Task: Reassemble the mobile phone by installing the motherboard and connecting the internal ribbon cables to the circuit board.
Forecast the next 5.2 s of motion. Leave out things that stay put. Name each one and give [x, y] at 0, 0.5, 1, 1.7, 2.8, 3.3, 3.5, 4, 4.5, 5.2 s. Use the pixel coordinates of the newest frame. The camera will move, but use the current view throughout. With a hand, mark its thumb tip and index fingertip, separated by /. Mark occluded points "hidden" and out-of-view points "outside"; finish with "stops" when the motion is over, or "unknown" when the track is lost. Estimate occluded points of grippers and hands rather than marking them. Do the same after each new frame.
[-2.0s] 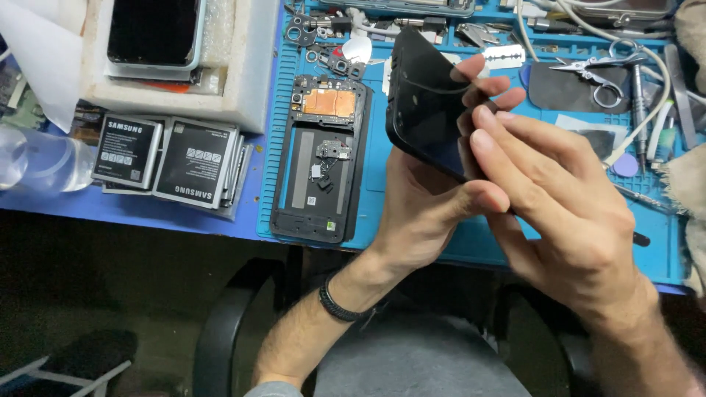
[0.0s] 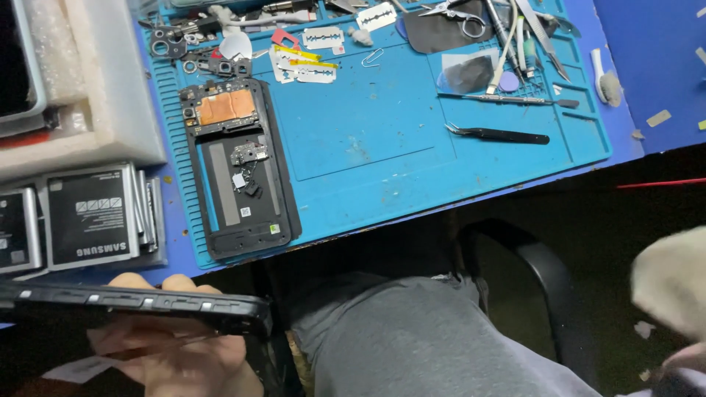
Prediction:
black phone with exposed battery: [127, 331] [94, 341] [99, 331] [96, 333] [102, 346] [91, 341] [91, 348] [103, 341] [130, 355] [244, 289]
beige cleaning cloth: hidden [389, 284] [495, 194] [519, 171] [436, 143] [439, 133] [632, 365] [459, 209] [331, 170] [366, 165]
left hand: [107, 315]/[116, 324] [95, 360]/[98, 314] [113, 332]/[102, 312] [102, 328]/[128, 309] [108, 369]/[118, 351] [130, 370]/[114, 360] [111, 375]/[102, 355] [153, 364]/[108, 348] [174, 366]/[158, 347] [268, 318]/[222, 284]

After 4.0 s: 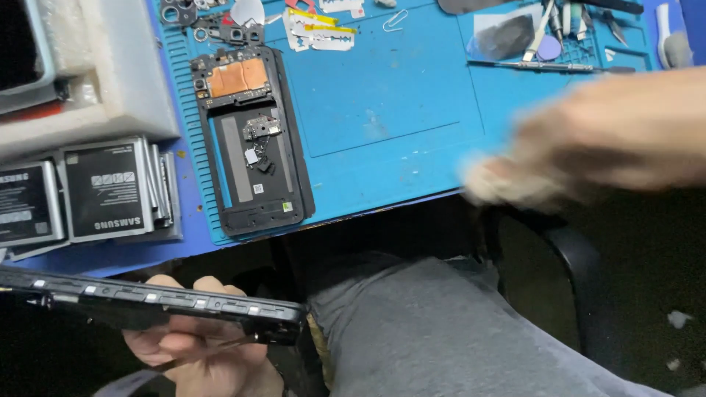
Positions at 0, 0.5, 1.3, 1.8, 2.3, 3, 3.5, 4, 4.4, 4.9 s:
black phone with exposed battery: [143, 307] [166, 323] [270, 263] [400, 156] [376, 133] [388, 145] [368, 152] [349, 171] stops
beige cleaning cloth: [507, 182] [365, 137] [401, 134] hidden hidden hidden hidden hidden hidden hidden
small charging port circuit board: [261, 127] [261, 127] [261, 127] [261, 127] [261, 127] [261, 127] [261, 127] [261, 127] [168, 171] [175, 171]
left hand: [191, 331]/[148, 314] [211, 336]/[195, 316] [300, 291]/[254, 256] [406, 192]/[382, 153] [387, 168]/[375, 139] [413, 240]/[378, 188] [406, 302]/[425, 245] [379, 331]/[397, 268] [160, 178]/[148, 179] [162, 175]/[155, 168]
right hand: [496, 142]/[419, 124] [422, 159]/[353, 122] [485, 136]/[388, 120] unknown

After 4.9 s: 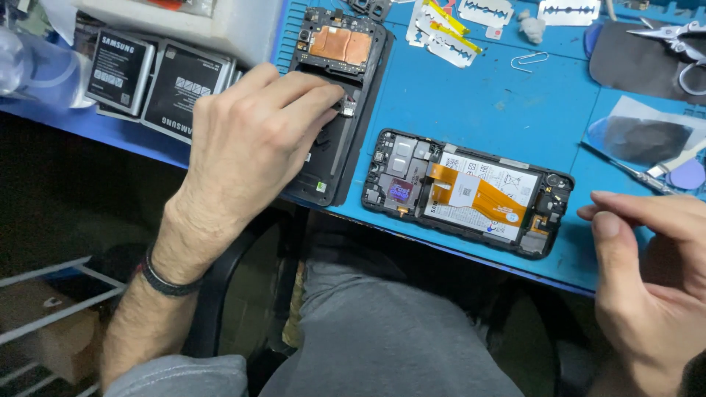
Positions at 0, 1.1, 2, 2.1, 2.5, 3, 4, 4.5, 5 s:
black phone with exposed battery: [468, 193] [468, 193] [495, 179] [492, 180] [493, 182] [488, 176] [491, 181] stops
small charging port circuit board: [345, 104] [626, 247] [614, 227] [616, 227] [608, 216] [615, 209] [629, 226] [640, 239] [623, 241]
left hand: [328, 100]/[330, 92] [678, 294]/[653, 256] [530, 247]/[570, 139] [531, 244]/[569, 137] [526, 248]/[589, 148] [562, 191]/[590, 182] [532, 177]/[608, 155] [539, 168]/[603, 155] [529, 172]/[607, 154]
right hand: [610, 208]/[606, 194] [685, 234]/[700, 224] [614, 239]/[684, 192] [612, 245]/[695, 183] [613, 272]/outside [601, 245]/outside [653, 222]/[685, 200] [672, 269]/[659, 230] [668, 273]/outside

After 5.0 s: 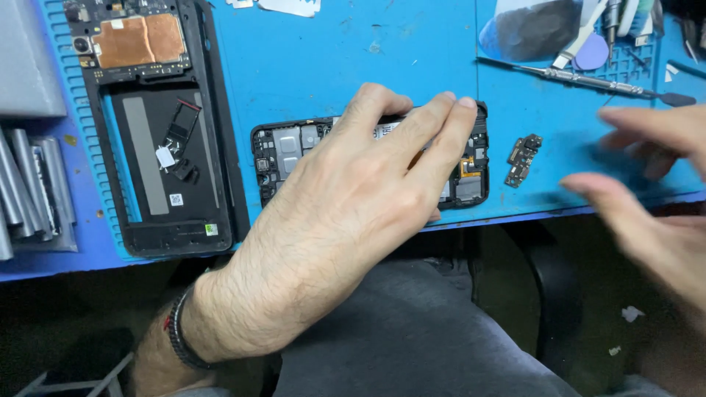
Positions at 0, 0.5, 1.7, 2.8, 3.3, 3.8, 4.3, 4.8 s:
black phone with exposed battery: [372, 161] [373, 165] [370, 163] [386, 142] [370, 141] [390, 137] [401, 139] [413, 135]
small charging port circuit board: [523, 160] [529, 156] [477, 139] [484, 138] [483, 138] [512, 119] [521, 119] [522, 116]
left hand: [396, 143]/[459, 97] [405, 144]/[461, 96] [425, 153]/[456, 91] [426, 129]/[470, 91] [434, 115]/[456, 86] [467, 128]/[486, 69] [472, 131]/[499, 64] [458, 125]/[506, 65]
right hand: [569, 177]/[607, 108] [519, 195]/[549, 108] [502, 152]/[502, 95] [498, 150]/[504, 140] [504, 144]/[511, 140] [531, 129]/[533, 135] [550, 126]/[548, 140] [586, 116]/[561, 125]

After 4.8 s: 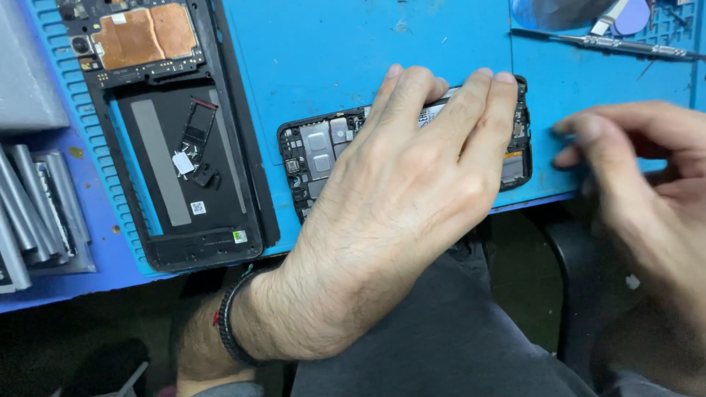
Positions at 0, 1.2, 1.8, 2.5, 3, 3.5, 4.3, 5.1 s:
black phone with exposed battery: [406, 150] [410, 153] [413, 145] [403, 150] [402, 150] [399, 149] [395, 149] [390, 145]
small charging port circuit board: [518, 124] [522, 124] [520, 117] [506, 124] [507, 125] [503, 122] [496, 120] [498, 107]
left hand: [452, 134]/[498, 72] [463, 136]/[504, 74] [467, 118]/[495, 70] [452, 119]/[481, 77] [457, 118]/[478, 74] [453, 115]/[477, 81] [447, 116]/[472, 81] [441, 171]/[487, 79]
right hand: [583, 112]/[557, 122] [532, 112]/[536, 128] [525, 152]/[594, 33] [498, 155]/[521, 79] [496, 159]/[510, 100] [564, 146]/[546, 115] [522, 176]/[493, 141] [517, 150]/[499, 118]

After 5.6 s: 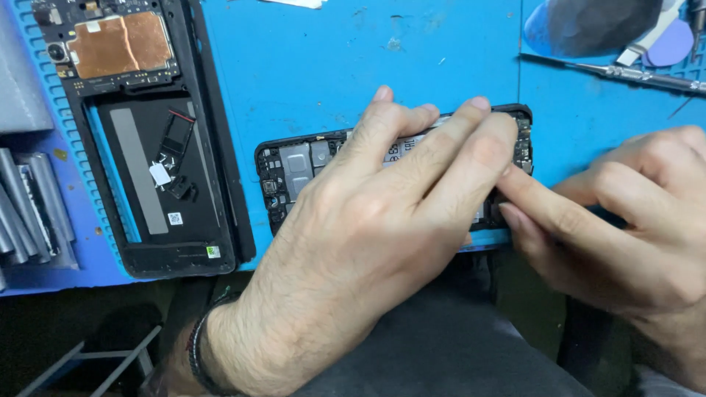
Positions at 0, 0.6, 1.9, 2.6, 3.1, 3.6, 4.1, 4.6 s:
black phone with exposed battery: [397, 180] [391, 177] [391, 180] [400, 177] [401, 179] [411, 191] [414, 175] [399, 192]
small charging port circuit board: [523, 151] [520, 152] [528, 147] [522, 152] [517, 151] [517, 152] [534, 140] [537, 138]
left hand: [463, 147]/[497, 126] [470, 174]/[494, 140] [469, 153]/[489, 138] [455, 158]/[486, 148] [460, 181]/[505, 146] [532, 185]/[526, 138] [477, 262]/[539, 146] [334, 313]/[338, 289]
right hand: [518, 209]/[498, 170] [521, 216]/[501, 174] [522, 211]/[512, 164] [544, 211]/[551, 147] [526, 216]/[521, 172] [547, 225]/[535, 196] [565, 184]/[540, 154] [565, 189]/[555, 148]

